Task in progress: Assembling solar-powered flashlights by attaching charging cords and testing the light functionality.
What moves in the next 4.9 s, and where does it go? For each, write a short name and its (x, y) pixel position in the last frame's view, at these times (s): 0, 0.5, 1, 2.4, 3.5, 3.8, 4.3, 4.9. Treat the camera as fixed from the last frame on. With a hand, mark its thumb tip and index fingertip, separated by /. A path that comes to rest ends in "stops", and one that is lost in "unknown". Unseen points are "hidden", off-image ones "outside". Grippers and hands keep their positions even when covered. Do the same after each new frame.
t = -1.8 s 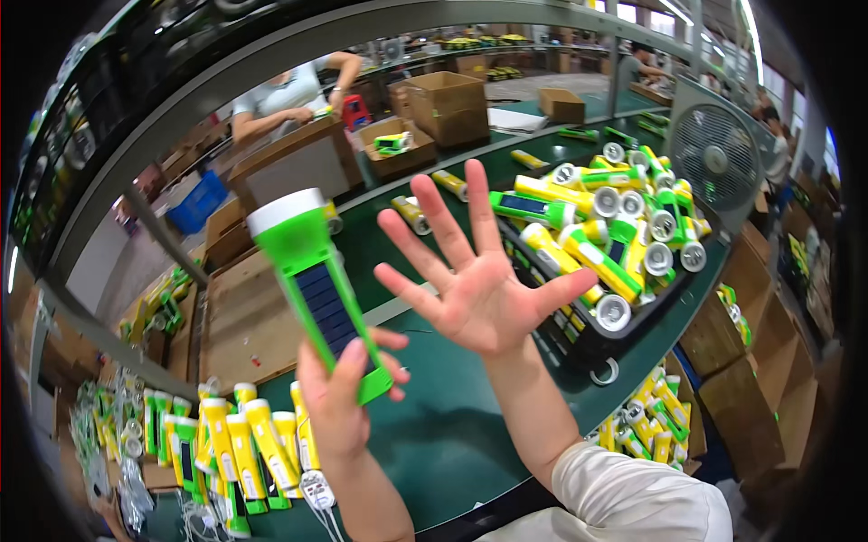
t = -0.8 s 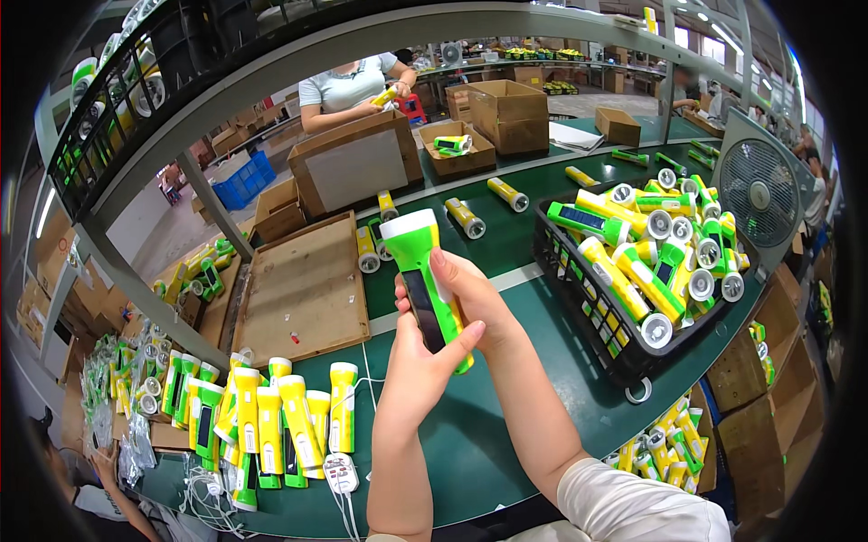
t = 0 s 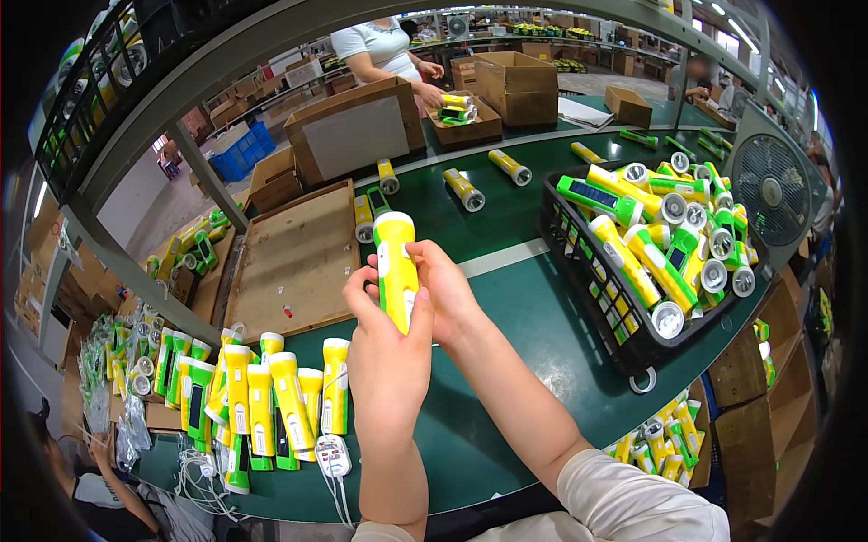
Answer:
green and yellow solar flashlight: (397, 271) (404, 272) (406, 271) (551, 263) (423, 270) (441, 257) (487, 230) (434, 295)
left hand: (416, 292)/(369, 279) (434, 299)/(397, 273) (432, 300)/(400, 273) (455, 306)/(434, 281) (232, 354)/(245, 333) (230, 353)/(227, 305) (288, 356)/(270, 322) (365, 318)/(260, 328)
right hand: (409, 245)/(380, 247) (412, 242)/(385, 246) (413, 240)/(382, 248) (505, 253)/(597, 200) (456, 279)/(528, 165) (462, 271)/(584, 171) (524, 252)/(633, 164) (462, 290)/(523, 202)

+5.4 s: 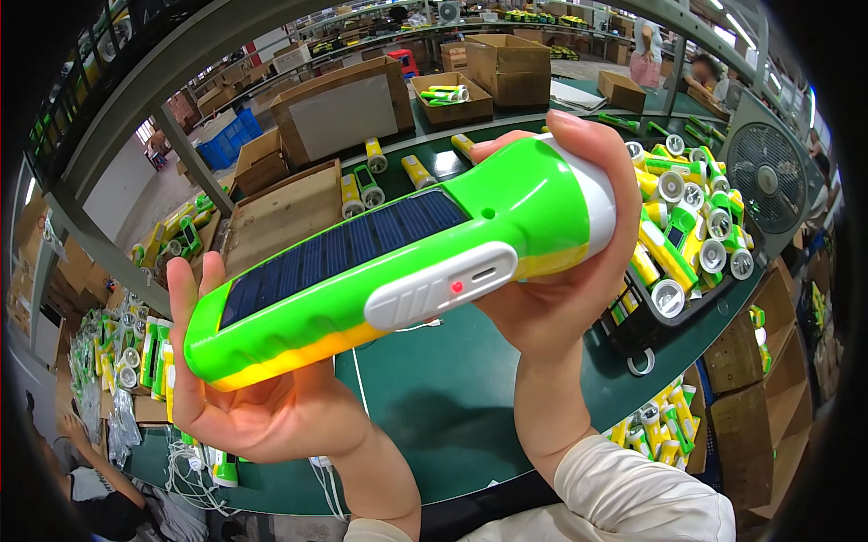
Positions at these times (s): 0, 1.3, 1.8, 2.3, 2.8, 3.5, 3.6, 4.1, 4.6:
green and yellow solar flashlight: (400, 264) (552, 445) (532, 382) (486, 330) (487, 344) (486, 351) (487, 352) (491, 344) (485, 349)
white kinked charging cable: (423, 325) (423, 325) (373, 378) (410, 403) (423, 381) (426, 379) (428, 379) (408, 386) (408, 392)
left hand: (250, 321)/(174, 320) (352, 510)/(341, 510) (428, 330)/(416, 304) (458, 333)/(454, 328) (458, 339)/(452, 337) (458, 344)/(452, 349) (459, 344)/(453, 349) (467, 343)/(460, 335) (458, 344)/(457, 339)
right hand: (435, 253)/(574, 121) (562, 464)/(655, 387) (550, 348)/(507, 344) (491, 303)/(471, 288) (490, 316)/(474, 299) (482, 327)/(471, 309) (483, 328)/(472, 310) (490, 316)/(476, 304) (492, 316)/(468, 306)

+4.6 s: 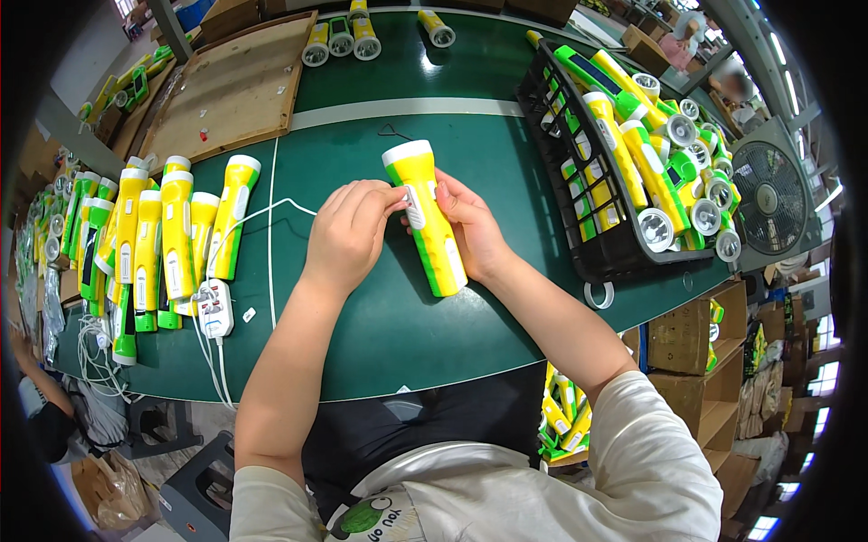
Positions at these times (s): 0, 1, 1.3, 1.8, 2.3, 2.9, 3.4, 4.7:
green and yellow solar flashlight: (426, 220) (465, 211) (455, 215) (441, 215) (430, 219) (430, 216) (437, 220) (451, 218)
white kinked charging cable: (287, 202) (323, 227) (318, 230) (302, 243) (306, 258) (304, 262) (315, 254) (312, 197)
left hand: (394, 202)/(393, 194) (413, 217)/(411, 218) (423, 216)/(419, 219) (405, 200)/(399, 209) (400, 196)/(394, 206) (399, 195)/(395, 203) (411, 197)/(412, 193) (402, 202)/(400, 178)
right hand: (444, 180)/(417, 166) (493, 165)/(439, 165) (484, 174)/(430, 166) (453, 188)/(443, 167) (436, 190)/(429, 177) (435, 185)/(425, 174) (449, 178)/(434, 170) (470, 167)/(436, 176)

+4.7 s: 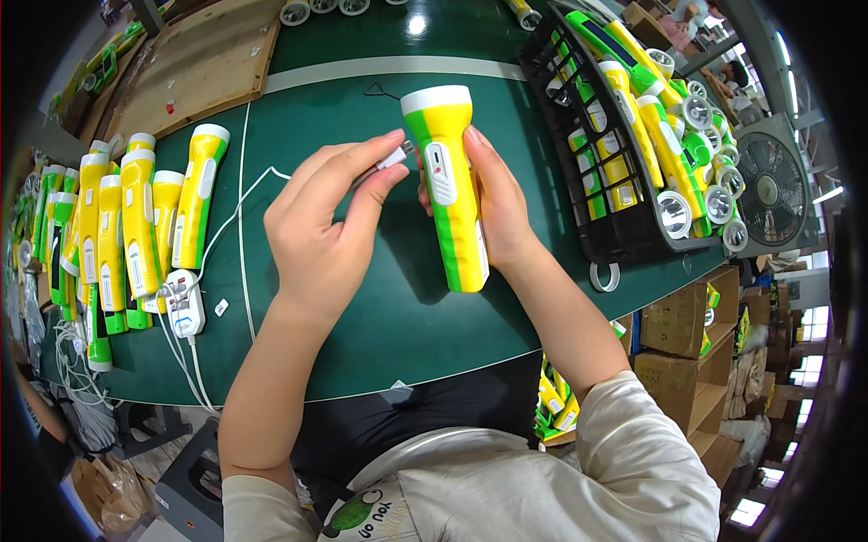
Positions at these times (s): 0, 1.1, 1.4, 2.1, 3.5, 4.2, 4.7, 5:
green and yellow solar flashlight: (450, 190) (435, 203) (435, 195) (466, 374) (419, 353) (423, 355) (399, 367) (407, 395)
white kinked charging cable: (271, 169) (285, 183) (283, 184) (249, 347) (290, 250) (299, 280) (273, 278) (268, 291)
left hand: (395, 171)/(394, 141) (398, 191)/(402, 182) (406, 177)/(401, 162) (448, 379)/(409, 392) (371, 330)/(372, 343) (391, 343)/(385, 314) (357, 357)/(354, 342) (339, 378)/(338, 368)
right hand: (474, 131)/(433, 141) (443, 154)/(427, 153) (455, 136)/(424, 146) (491, 280)/(424, 360) (445, 309)/(422, 294) (430, 292)/(393, 323) (418, 317)/(387, 309) (425, 363)/(410, 326)

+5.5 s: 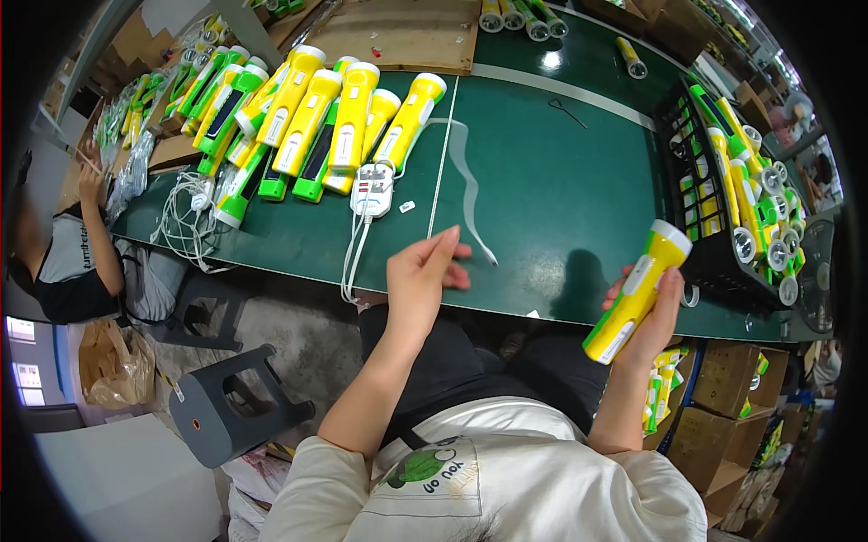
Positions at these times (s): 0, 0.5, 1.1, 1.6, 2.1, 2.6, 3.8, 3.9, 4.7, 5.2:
green and yellow solar flashlight: (637, 291) (522, 327) (520, 341) (519, 340) (519, 339) (521, 337) (569, 332) (602, 316) (575, 342) (540, 349)
white kinked charging cable: (461, 142) (488, 151) stops
white charging cable: (354, 264) (350, 268) (423, 294) (430, 291) (431, 293) (433, 284) (339, 294) (302, 272) (371, 260) (371, 260)
white charging cable: (345, 264) (345, 264) (345, 264) (345, 264) (345, 264) (345, 264) (345, 264) (345, 264) (361, 272) (430, 293)
left hand: (448, 231)/(464, 244) (370, 306)/(364, 305) (494, 334)/(494, 318) (498, 334)/(500, 323) (497, 331)/(501, 315) (497, 324)/(496, 313) (370, 328)/(373, 319) (322, 319)/(328, 307) (393, 315)/(387, 295) (484, 332)/(480, 318)
right hand: (676, 271)/(653, 262) (545, 286)/(518, 290) (548, 303)/(513, 298) (539, 312)/(521, 301) (542, 299)/(512, 303) (543, 300)/(516, 299) (604, 319)/(594, 285) (637, 303)/(616, 279) (609, 300)/(565, 323) (565, 311)/(531, 315)

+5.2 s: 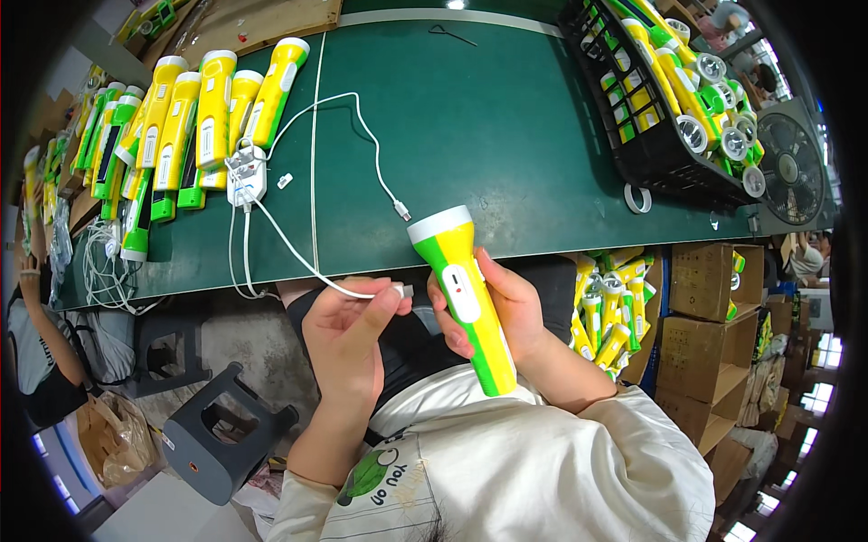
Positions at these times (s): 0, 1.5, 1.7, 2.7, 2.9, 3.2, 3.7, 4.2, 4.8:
green and yellow solar flashlight: (465, 299) (424, 275) (414, 276) (399, 258) (404, 261) (410, 266) (418, 256) (370, 246) (362, 257)
white charging cable: (312, 270) (318, 216) (290, 253) (268, 274) (272, 270) (288, 247) (306, 163) (257, 202) (225, 257)
left hand: (389, 296)/(382, 281) (374, 264)/(371, 255) (384, 265)/(382, 250) (355, 266)/(355, 258) (358, 261)/(359, 253) (355, 256)/(364, 256) (284, 239)/(294, 238) (234, 171)/(226, 157) (293, 245)/(295, 240)
right hand: (484, 249)/(444, 262) (437, 220)/(395, 246) (432, 226)/(401, 235) (403, 237)/(400, 206) (408, 231)/(401, 203) (419, 215)/(395, 216) (417, 206)/(371, 229) (377, 186)/(337, 209) (355, 239)/(373, 211)

